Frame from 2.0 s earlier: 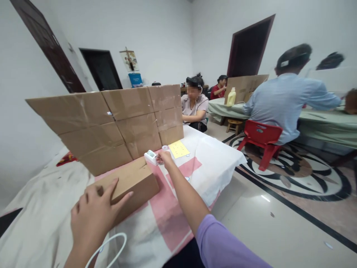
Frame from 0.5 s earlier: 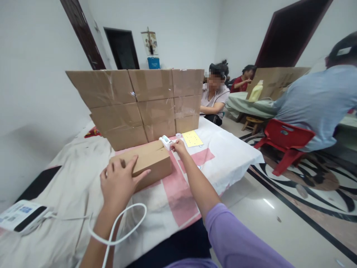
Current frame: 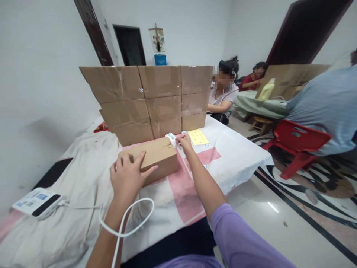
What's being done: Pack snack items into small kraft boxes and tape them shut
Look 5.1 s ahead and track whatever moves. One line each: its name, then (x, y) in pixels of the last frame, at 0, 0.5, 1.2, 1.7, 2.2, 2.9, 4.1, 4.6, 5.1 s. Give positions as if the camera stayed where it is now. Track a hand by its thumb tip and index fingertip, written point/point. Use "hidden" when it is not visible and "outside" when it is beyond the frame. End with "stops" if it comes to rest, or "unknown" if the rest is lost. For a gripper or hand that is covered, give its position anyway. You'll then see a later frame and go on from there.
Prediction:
small white label sticker: hidden hidden hidden hidden hidden hidden (205, 162) (178, 203) (173, 205)
left hand: (153, 165)/(141, 153) (153, 164)/(142, 152) (156, 165)/(146, 153) (159, 163)/(147, 154) (158, 162)/(145, 156) (159, 162)/(146, 154) (180, 229)/(185, 229) (176, 214)/(174, 209) (171, 209)/(172, 213)
right hand: (177, 138)/(182, 136) (179, 145)/(184, 142) (161, 143)/(166, 138) (153, 141)/(158, 141) (166, 145)/(169, 145) (168, 149)/(170, 149) (205, 163)/(207, 164) (177, 201)/(180, 196) (173, 208)/(176, 203)

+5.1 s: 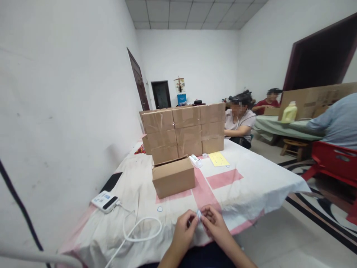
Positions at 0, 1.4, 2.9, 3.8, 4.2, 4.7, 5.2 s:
small white label sticker: (199, 214) (200, 217) (240, 203) (196, 171) (193, 172) (192, 174) hidden
right hand: (199, 216)/(201, 215) (205, 216)/(202, 221) (241, 200)/(241, 206) (198, 170)/(195, 171) (194, 173)/(191, 171) (195, 178)/(190, 173) (195, 177)/(191, 167)

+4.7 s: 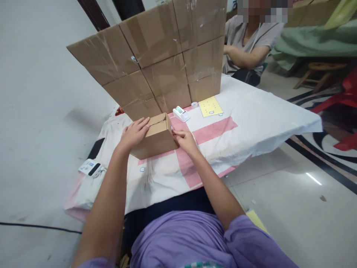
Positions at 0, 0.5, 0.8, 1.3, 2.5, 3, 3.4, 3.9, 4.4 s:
small kraft box: (155, 137) (155, 137) (152, 138) (154, 140) (153, 142) (152, 143) (151, 143) (142, 141) (197, 120)
left hand: (147, 125)/(149, 118) (147, 125)/(149, 118) (148, 125)/(150, 118) (151, 128)/(149, 120) (150, 130)/(148, 122) (148, 130)/(147, 123) (146, 130)/(145, 123) (151, 91)/(135, 56) (94, 115)/(72, 105)
right hand: (177, 135)/(171, 130) (177, 134)/(172, 123) (159, 127)/(157, 122) (163, 131)/(159, 124) (161, 140)/(157, 122) (155, 137)/(154, 124) (154, 131)/(156, 128) (158, 130)/(161, 132) (225, 107)/(226, 113)

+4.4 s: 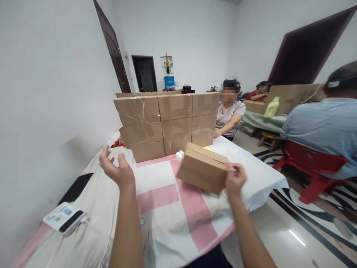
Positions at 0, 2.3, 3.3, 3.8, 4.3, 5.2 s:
small kraft box: (204, 169) (227, 141) stops
small kraft box: hidden hidden hidden (144, 157) (157, 175) (166, 175)

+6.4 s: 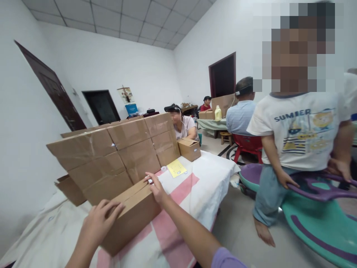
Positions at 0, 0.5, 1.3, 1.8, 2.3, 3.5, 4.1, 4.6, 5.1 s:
small kraft box: (132, 216) (129, 220) (124, 222) (125, 224) (123, 225) (126, 223) (126, 218) (125, 216) (127, 213)
left hand: (121, 206)/(121, 209) (130, 214)/(126, 204) (121, 223)/(119, 210) (120, 223)/(119, 210) (119, 224)/(118, 210) (121, 221)/(120, 209) (121, 217)/(118, 207) stops
right hand: (150, 189)/(145, 175) (145, 189)/(142, 177) (157, 174)/(157, 177) (150, 177)/(154, 176) (149, 175)/(152, 174) (157, 175)/(159, 179) (162, 172)/(163, 178) (156, 178)/(157, 182) (157, 179)/(157, 179)

